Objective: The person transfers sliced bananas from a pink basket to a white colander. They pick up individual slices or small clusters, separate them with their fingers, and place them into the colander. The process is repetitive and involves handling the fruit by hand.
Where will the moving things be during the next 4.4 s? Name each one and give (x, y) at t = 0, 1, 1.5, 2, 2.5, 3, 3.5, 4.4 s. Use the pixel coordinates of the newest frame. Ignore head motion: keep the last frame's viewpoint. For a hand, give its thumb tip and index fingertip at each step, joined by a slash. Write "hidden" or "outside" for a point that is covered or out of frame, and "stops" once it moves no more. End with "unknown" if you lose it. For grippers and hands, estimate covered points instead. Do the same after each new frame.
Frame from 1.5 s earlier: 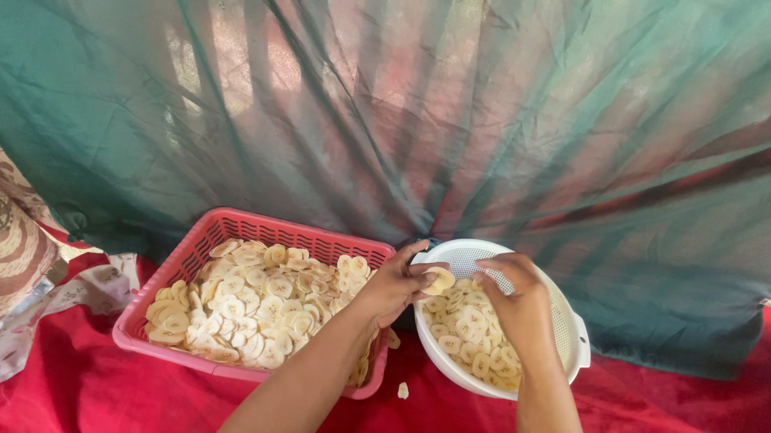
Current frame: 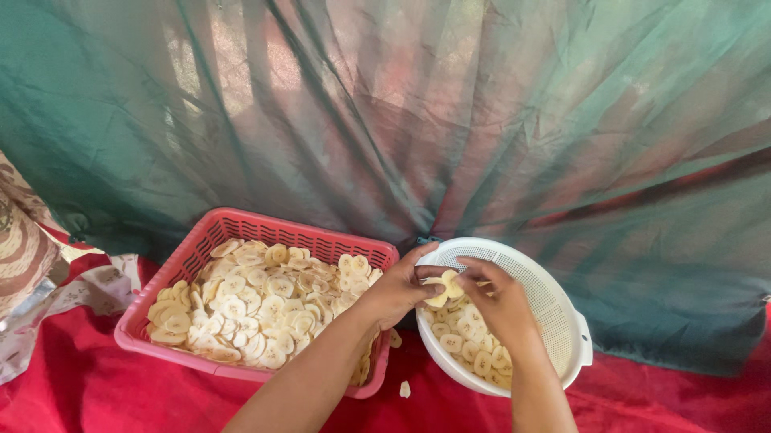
small stack of banana slices: (443, 287) (435, 273) (441, 270) (445, 273) (447, 278) hidden hidden hidden
left hand: (439, 289)/(437, 247) (418, 275)/(417, 234) (422, 275)/(419, 238) (433, 283)/(421, 229) (443, 285)/(430, 231) (271, 269)/(270, 258) (261, 253)/(261, 245) (263, 243)/(264, 241)
right hand: (460, 283)/(459, 262) (489, 266)/(488, 261) (443, 289)/(445, 276) (464, 274)/(464, 264) (456, 282)/(453, 268) (488, 264)/(488, 258) stops

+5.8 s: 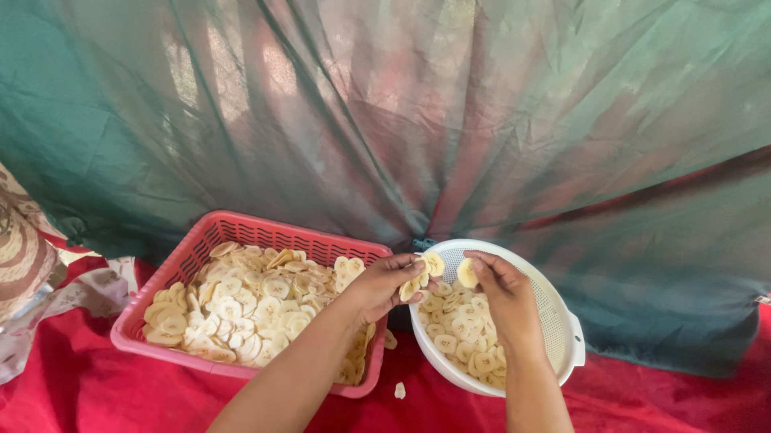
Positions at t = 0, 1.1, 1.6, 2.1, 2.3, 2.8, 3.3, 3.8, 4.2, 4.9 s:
handful of banana slices: (420, 274) (428, 280) (420, 281) (420, 287) (422, 290) (422, 295) (413, 288) (406, 273) (403, 282) (424, 287)
left hand: (420, 265)/(433, 267) (433, 274)/(438, 274) (430, 277)/(434, 277) (424, 264)/(438, 276) (426, 267)/(437, 280) (430, 270)/(438, 282) (419, 268)/(429, 269) (404, 261)/(417, 260) (404, 260)/(417, 259) (437, 276)/(435, 276)
right hand: (474, 265)/(466, 257) (456, 280)/(454, 261) (478, 275)/(479, 258) (468, 270)/(475, 266) (440, 291)/(443, 275) (439, 293)/(447, 284) (458, 282)/(465, 266) (400, 308)/(395, 297) (430, 287)/(427, 277) (453, 282)/(447, 270)

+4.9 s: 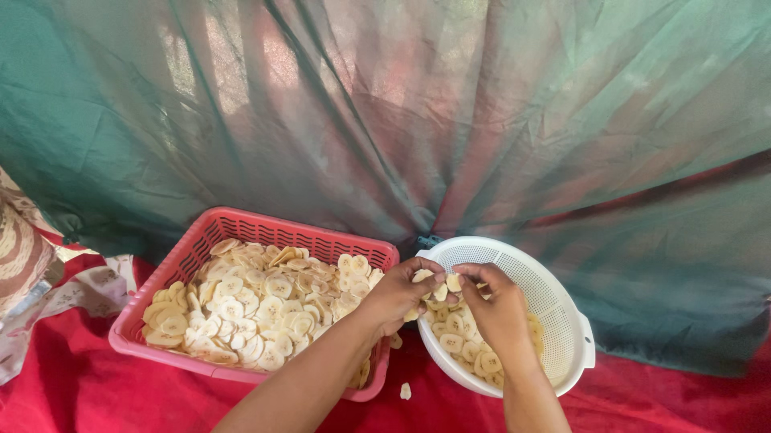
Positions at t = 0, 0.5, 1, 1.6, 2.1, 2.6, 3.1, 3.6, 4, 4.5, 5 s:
handful of banana slices: (431, 286) (422, 280) (404, 272) (416, 286) (416, 293) (422, 304) (452, 275) (448, 271) (409, 315) (427, 295) (445, 273)
left hand: (444, 275)/(442, 275) (430, 266)/(432, 263) (407, 250)/(412, 246) (424, 261)/(432, 258) (421, 256)/(443, 267) (424, 253)/(450, 278) (440, 286)/(449, 281) (438, 280)/(444, 276) (438, 280)/(447, 278) (401, 248)/(424, 259) (437, 276)/(444, 269)
right hand: (461, 281)/(455, 269) (480, 270)/(479, 258) (464, 281)/(466, 273) (472, 274)/(481, 269) (447, 286)/(451, 276) (441, 293)/(443, 281) (467, 274)/(467, 268) (505, 260)/(510, 258) (474, 275)/(472, 263) (410, 313)/(403, 293) (458, 277)/(454, 261)

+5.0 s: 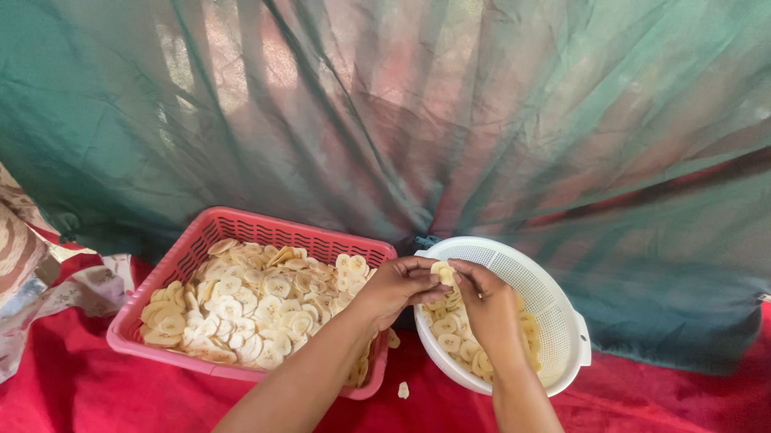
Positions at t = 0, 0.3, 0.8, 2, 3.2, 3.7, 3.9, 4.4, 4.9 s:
small stack of banana slices: hidden hidden hidden hidden hidden hidden hidden (431, 260) (448, 261)
left hand: (435, 276)/(442, 268) (432, 276)/(438, 267) (429, 267)/(433, 262) (435, 272)/(437, 268) (385, 251)/(394, 240) (293, 269)/(308, 263) (297, 263)/(309, 259) (421, 254)/(431, 248) (442, 265)/(447, 251)
right hand: (456, 277)/(452, 261) (450, 281)/(448, 263) (449, 279)/(454, 272) (497, 274)/(489, 256) (502, 272)/(505, 263) (511, 269)/(513, 263) (510, 268)/(513, 261) (447, 288)/(448, 265) (449, 286)/(455, 263)

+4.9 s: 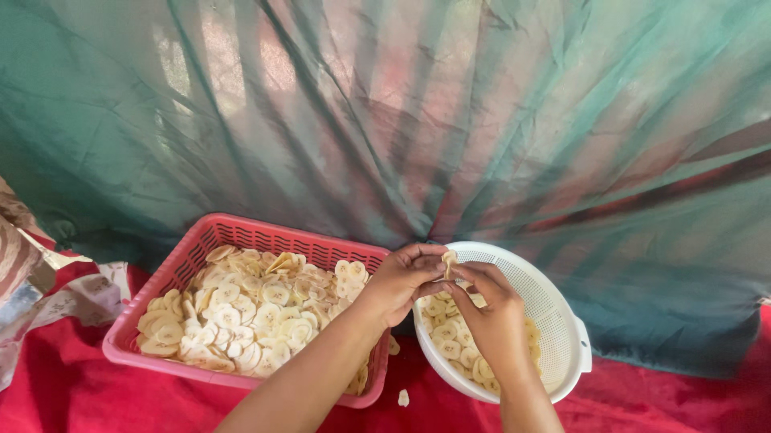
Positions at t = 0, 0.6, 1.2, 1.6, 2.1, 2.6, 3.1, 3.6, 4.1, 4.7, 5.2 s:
small stack of banana slices: (447, 263) (448, 272) (450, 277) (453, 280) (453, 281) (471, 279) (452, 269) stops
left hand: (441, 267)/(446, 253) (439, 273)/(444, 261) (440, 277)/(447, 265) (442, 286)/(449, 268) (442, 281)/(444, 268) (442, 280)/(449, 276) (440, 274)/(452, 262) (444, 280)/(449, 264) stops
right hand: (448, 288)/(454, 265) (462, 279)/(460, 271) (464, 277)/(464, 262) (475, 274)/(470, 271) (459, 284)/(465, 265) (472, 271)/(476, 262) (451, 281)/(457, 266) (459, 280)/(465, 265) (461, 282)/(463, 267) (452, 284)/(454, 265) (456, 286)/(455, 266)

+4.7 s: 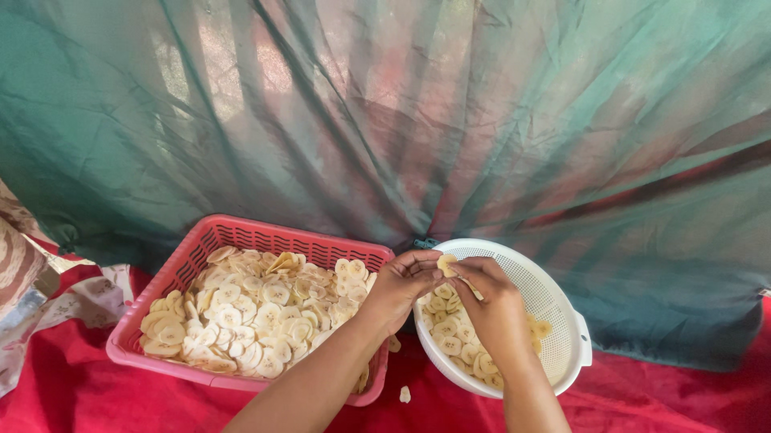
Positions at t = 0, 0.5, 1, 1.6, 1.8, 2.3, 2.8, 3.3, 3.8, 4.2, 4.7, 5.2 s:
small stack of banana slices: hidden hidden hidden hidden hidden hidden hidden (294, 276) (433, 263) stops
left hand: (437, 273)/(441, 257) (441, 276)/(444, 258) (441, 277)/(446, 260) (438, 275)/(443, 260) (432, 270)/(437, 255) (438, 272)/(440, 262) (324, 253)/(321, 255) (294, 286)/(302, 265) (424, 261)/(435, 246) (423, 271)/(434, 248) (421, 273)/(434, 248) (430, 279)/(437, 250)
right hand: (451, 282)/(453, 264) (454, 284)/(454, 264) (458, 280)/(455, 266) (482, 264)/(478, 261) (500, 262)/(505, 253) (459, 278)/(458, 269) (499, 260)/(499, 254) (500, 262)/(497, 254) (442, 289)/(441, 270) (443, 288)/(442, 276) (486, 265)/(483, 262) (443, 290)/(443, 270)

